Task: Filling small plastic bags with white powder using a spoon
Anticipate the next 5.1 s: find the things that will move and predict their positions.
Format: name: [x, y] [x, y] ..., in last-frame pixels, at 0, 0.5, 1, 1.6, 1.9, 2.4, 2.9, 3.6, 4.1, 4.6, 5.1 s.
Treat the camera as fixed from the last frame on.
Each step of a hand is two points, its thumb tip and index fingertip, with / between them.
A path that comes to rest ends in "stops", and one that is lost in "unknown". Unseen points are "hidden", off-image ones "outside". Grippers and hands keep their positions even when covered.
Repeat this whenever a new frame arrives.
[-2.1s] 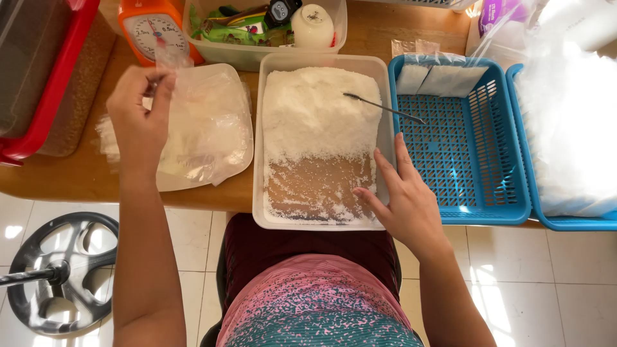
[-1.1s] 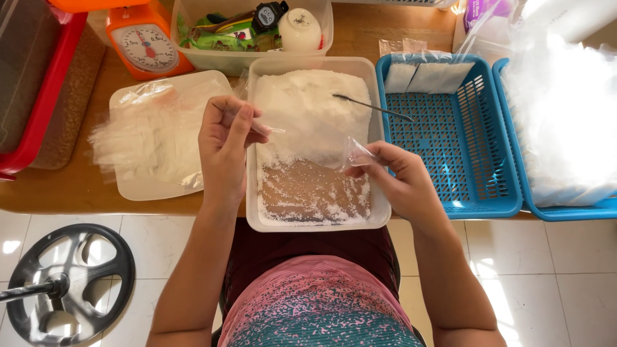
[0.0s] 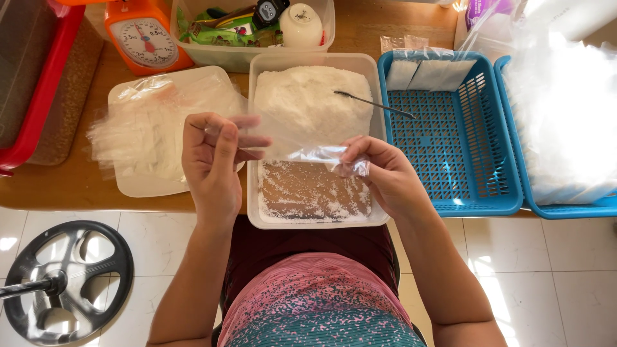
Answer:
small clear plastic bag: [301, 149] [299, 144] [293, 139] [282, 117] [264, 125] [273, 130] [257, 133] [262, 140] [257, 134] [268, 139] [289, 137]
left hand: [227, 129]/[224, 129] [218, 123]/[217, 125] [217, 131]/[217, 133] [184, 122]/[176, 118] [184, 130]/[155, 103] [291, 132]/[268, 104] [260, 121]/[233, 98] [262, 141]/[252, 105] [251, 136]/[245, 106] [267, 130]/[260, 129] [289, 137]/[286, 138]
right hand: [350, 165]/[347, 160] [384, 155]/[352, 161] [343, 171]/[344, 146] [343, 121]/[342, 124] [313, 123]/[313, 126] [278, 123]/[285, 127] [266, 125]/[270, 124] [265, 133]/[270, 135] [272, 141]/[274, 144] [276, 141]/[286, 143] [293, 129]/[305, 141]

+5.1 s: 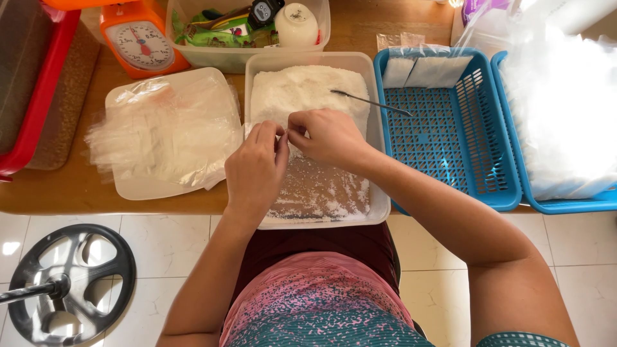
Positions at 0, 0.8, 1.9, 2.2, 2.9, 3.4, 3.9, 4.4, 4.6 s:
metal spoon: [370, 102] [363, 98] [355, 124] [348, 119] [367, 129] [367, 127] [384, 135] [344, 156] [338, 160]
right hand: [288, 129]/[301, 141] [364, 103]/[358, 91] [363, 137]/[364, 128] [354, 129]/[354, 119] [375, 138]/[371, 133] [378, 138]/[375, 131] [412, 148]/[402, 142] [377, 169]/[366, 164] [370, 174]/[360, 169]

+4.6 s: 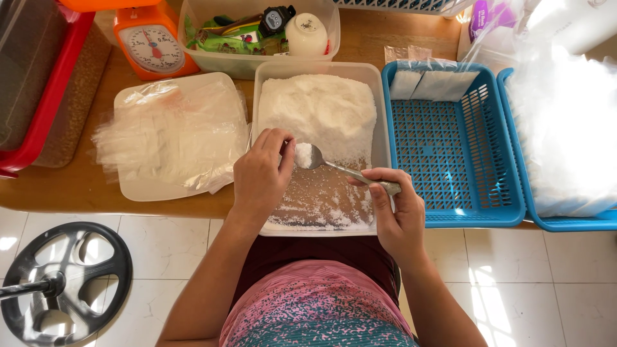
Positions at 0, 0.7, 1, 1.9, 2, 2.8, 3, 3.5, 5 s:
small clear plastic bag: [285, 149] [286, 149] [288, 148] [283, 147] [282, 146] [280, 146] [281, 146] [280, 147] [268, 146]
metal spoon: [344, 171] [341, 171] [325, 169] [342, 155] [363, 150] [355, 141] [360, 140] [367, 136] [302, 159]
left hand: [293, 143]/[291, 145] [292, 143]/[289, 145] [293, 142]/[291, 144] [287, 139]/[285, 144] [287, 138]/[285, 144] [286, 140]/[285, 146] [286, 140]/[284, 146] [286, 140]/[285, 145] [274, 133]/[276, 137]
right hand: [375, 186]/[366, 180] [367, 189]/[360, 183] [340, 181]/[332, 171] [364, 164]/[361, 157] [388, 162]/[383, 157] [358, 155]/[355, 147] [369, 152]/[365, 147] [374, 148]/[372, 143] [320, 177]/[308, 170]

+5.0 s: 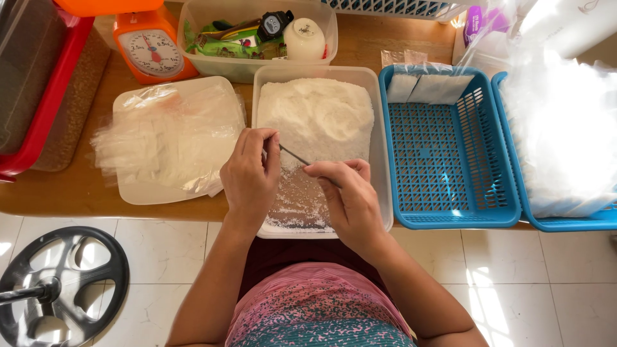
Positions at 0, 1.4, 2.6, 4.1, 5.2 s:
metal spoon: [302, 161] [364, 141] [330, 170] [366, 185] [366, 172]
left hand: [274, 136]/[276, 139] [287, 141]/[286, 147] stops
right hand: [320, 178]/[308, 171] [373, 152]/[371, 149] [355, 185]/[347, 177] [374, 198]/[372, 194] [399, 189]/[387, 180]

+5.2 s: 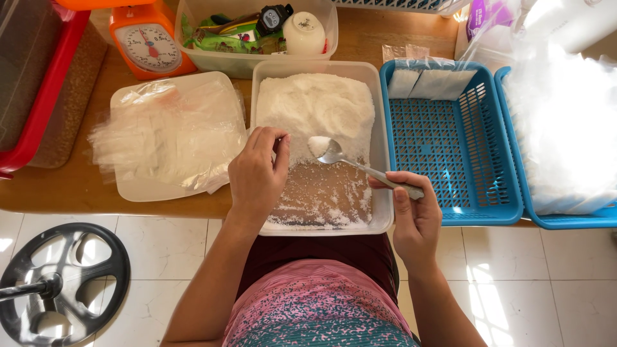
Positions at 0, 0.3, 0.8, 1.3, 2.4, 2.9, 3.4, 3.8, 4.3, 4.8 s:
small clear plastic bag: [278, 145] [280, 145] [273, 147] [275, 143] [280, 146] [281, 145] [281, 146] [280, 147] [253, 142] [276, 145]
metal spoon: [365, 169] [347, 169] [314, 166] [335, 161] [344, 169] [361, 172] [355, 167] [337, 168] [286, 157] [376, 175]
left hand: [286, 137]/[284, 143] [287, 140]/[285, 143] [281, 138]/[281, 141] [282, 134]/[282, 136] [288, 138]/[287, 144] [288, 139]/[287, 145] [288, 138]/[286, 145] [288, 139]/[286, 145] [259, 128]/[259, 133] [284, 138]/[283, 142]
right hand: [399, 187]/[387, 177] [382, 188]/[370, 179] [334, 181]/[325, 170] [358, 178]/[350, 165] [350, 182]/[348, 175] [377, 189]/[371, 180] [392, 187]/[379, 176] [368, 183]/[358, 173] [305, 182]/[296, 171] [394, 188]/[389, 181]

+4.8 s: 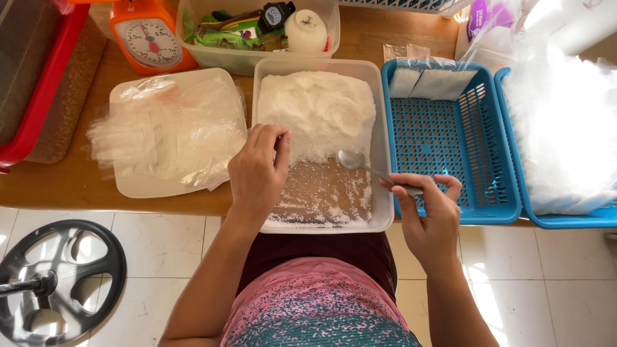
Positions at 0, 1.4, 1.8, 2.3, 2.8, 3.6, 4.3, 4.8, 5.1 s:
metal spoon: [378, 173] [374, 165] [350, 167] [292, 158] [359, 160] [341, 176] [354, 169] [352, 169] [340, 166]
left hand: [287, 135]/[286, 140] [287, 136]/[287, 141] [288, 136]/[287, 140] [273, 132]/[277, 136] [283, 132]/[282, 137] [286, 135]/[286, 141] stops
right hand: [396, 186]/[392, 179] [399, 183]/[390, 174] [382, 187]/[374, 177] [311, 179]/[302, 169] [386, 181]/[380, 169] [347, 193]/[343, 185] [374, 188]/[368, 178] [386, 188]/[378, 178] [374, 185]/[367, 176]

